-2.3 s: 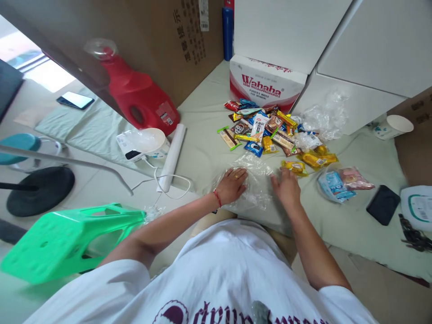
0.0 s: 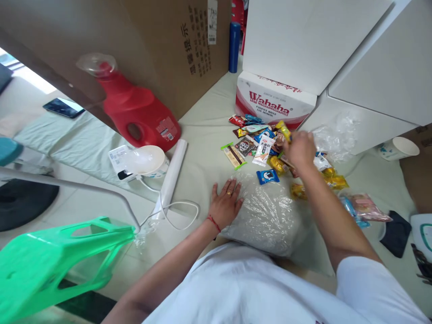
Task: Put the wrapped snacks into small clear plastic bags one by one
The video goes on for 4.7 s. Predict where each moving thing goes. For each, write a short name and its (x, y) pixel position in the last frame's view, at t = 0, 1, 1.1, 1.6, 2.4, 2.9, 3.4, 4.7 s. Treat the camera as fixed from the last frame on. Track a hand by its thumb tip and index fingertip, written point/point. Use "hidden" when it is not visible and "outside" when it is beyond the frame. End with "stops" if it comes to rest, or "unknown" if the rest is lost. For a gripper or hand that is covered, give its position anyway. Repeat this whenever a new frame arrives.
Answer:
clear plastic wrap: (265, 216) (265, 216) (265, 216) (265, 216) (265, 216) (265, 216) (257, 213) (251, 200)
bunch of yellow snack bars: (285, 132) (256, 203) (257, 202) (261, 205) (250, 205) (251, 208) (254, 211) (251, 208)
left hand: (242, 200)/(243, 185) (239, 199)/(243, 185) (238, 199)/(243, 186) (239, 198)/(242, 185) (236, 197)/(240, 185) (230, 196)/(234, 185) (218, 236)/(227, 236) (243, 200)/(248, 199)
right hand: (281, 143)/(286, 142) (263, 216)/(265, 211) (262, 214)/(266, 210) (267, 203)/(269, 199) (254, 217)/(255, 203) (257, 216)/(256, 204) (278, 253)/(269, 248) (258, 183)/(259, 184)

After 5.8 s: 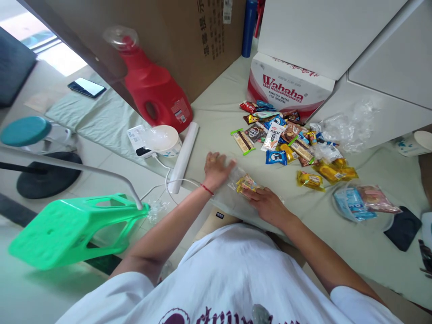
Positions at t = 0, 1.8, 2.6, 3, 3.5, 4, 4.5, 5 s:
clear plastic wrap: (242, 183) (381, 207) (368, 208) stops
bunch of yellow snack bars: (248, 186) (380, 206) (368, 208) stops
clear plastic wrap: hidden hidden (323, 149) (267, 181) (267, 189) (269, 185) (270, 193) (281, 192)
left hand: (230, 162)/(227, 161) (266, 216)/(273, 204) (240, 199)/(241, 200) (265, 188)/(259, 177) (267, 191)/(263, 191) (255, 176)/(251, 178) (272, 199)/(267, 191) (253, 184)/(247, 184)
right hand: (255, 204)/(250, 206) (389, 213)/(395, 200) (326, 159)/(325, 155) (283, 186)/(281, 185) (276, 192)/(273, 188) (278, 211)/(271, 209) (275, 190)/(273, 190) (329, 189)/(324, 187)

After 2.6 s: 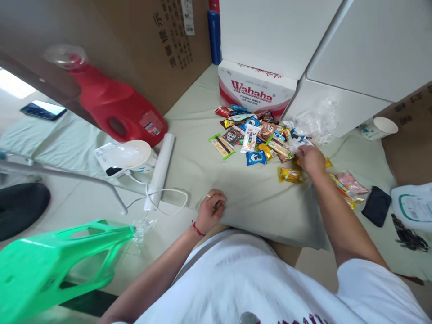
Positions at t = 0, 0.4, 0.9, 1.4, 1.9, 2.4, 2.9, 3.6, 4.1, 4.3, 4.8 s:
clear plastic wrap: (297, 144) (246, 182) (247, 190) (249, 186) (250, 193) (262, 191) (254, 194) (259, 198) (262, 209) (262, 202) (250, 185)
left hand: (223, 205)/(224, 205) (243, 190)/(238, 180) (245, 193)/(244, 193) (234, 179)/(232, 182) (251, 200)/(248, 193) (231, 188)/(228, 189) (226, 186)/(219, 189) (240, 196)/(229, 188) (221, 177)/(222, 185) (249, 191)/(243, 190) (222, 176)/(219, 181)
right hand: (301, 153)/(300, 149) (261, 185)/(260, 184) (256, 192)/(253, 188) (261, 210)/(254, 210) (255, 190)/(253, 190) (303, 181)/(301, 180) (281, 184)/(281, 185) (239, 201)/(239, 204) (263, 191)/(266, 193) (257, 190)/(259, 193) (280, 190)/(284, 194)

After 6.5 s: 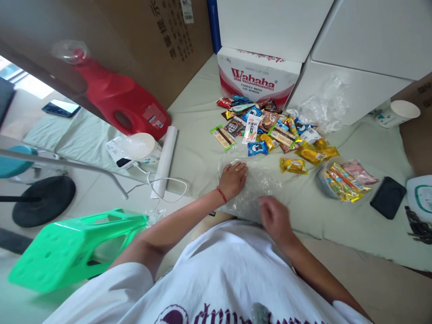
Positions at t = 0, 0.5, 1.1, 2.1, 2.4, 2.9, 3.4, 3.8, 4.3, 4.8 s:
clear plastic wrap: (253, 187) (259, 187) (248, 190) (248, 190) (248, 190) (247, 189) (246, 179) (246, 174) (240, 174) (242, 178)
green-edged wafer packet: (282, 138) (282, 138) (285, 141) (250, 174) (245, 182) (248, 184) (248, 184) (248, 184) (253, 184) (238, 177)
green-edged wafer packet: (223, 138) (223, 138) (223, 138) (247, 176) (244, 184) (248, 185) (248, 185) (248, 185) (253, 186) (237, 177)
left hand: (245, 174)/(249, 169) (234, 175)/(239, 167) (234, 182)/(234, 185) (231, 188)/(236, 165) (223, 183)/(226, 164) (214, 200)/(230, 189) (219, 182)/(219, 188) (215, 166)/(213, 160) (239, 188)/(248, 180) (233, 188)/(239, 190)
right hand: (260, 205)/(256, 202) (285, 183)/(286, 180) (283, 149)/(289, 141) (253, 186)/(251, 171) (250, 192)/(246, 177) (249, 230)/(249, 209) (272, 188)/(268, 188) (267, 164)/(262, 154) (239, 151)/(242, 157) (245, 187)/(233, 179)

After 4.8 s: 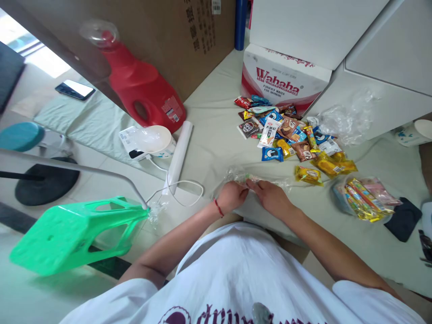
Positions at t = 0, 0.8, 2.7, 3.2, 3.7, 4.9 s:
clear plastic wrap: (362, 200) (362, 200) (362, 200) (362, 200) (362, 200) (415, 151)
bunch of yellow snack bars: (362, 200) (362, 200) (362, 200) (362, 200) (362, 200) (415, 151)
clear plastic wrap: (255, 183) (266, 185) (379, 203) (374, 200) (384, 207) outside
green-edged wafer packet: (251, 182) (266, 185) (380, 206) (374, 203) (387, 210) outside
green-edged wafer packet: (251, 182) (266, 185) (380, 208) (374, 204) (386, 211) outside
clear bowl with blue and pink snacks: (358, 198) (358, 198) (358, 198) (358, 198) (358, 198) (410, 150)
left hand: (246, 192)/(251, 195) (254, 180)/(259, 184) (343, 184)/(343, 182) (344, 198)/(344, 194) (346, 193)/(339, 192) (235, 191)/(234, 190)
right hand: (258, 192)/(247, 183) (254, 208)/(249, 200) (408, 206)/(393, 204) (396, 204)/(382, 205) (427, 216)/(417, 212) (395, 161)/(396, 165)

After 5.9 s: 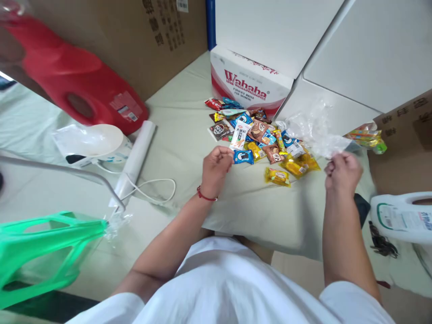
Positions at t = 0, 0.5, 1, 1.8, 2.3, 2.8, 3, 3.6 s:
clear plastic wrap: (334, 146) (244, 187) (250, 186) (253, 196) (245, 198) (236, 188) (237, 191) (236, 197)
left hand: (236, 157)/(235, 156) (246, 189)/(239, 194) (238, 195)/(231, 196) (239, 182)/(235, 188) (241, 185)/(237, 201) (213, 172)/(218, 183) (210, 168)/(213, 183) (221, 175)/(222, 191)
right hand: (326, 155)/(328, 156) (262, 197)/(265, 191) (263, 195)/(265, 194) (280, 186)/(281, 191) (244, 189)/(242, 192) (263, 194)/(260, 195) (278, 199)/(277, 202) (230, 189)/(227, 186)

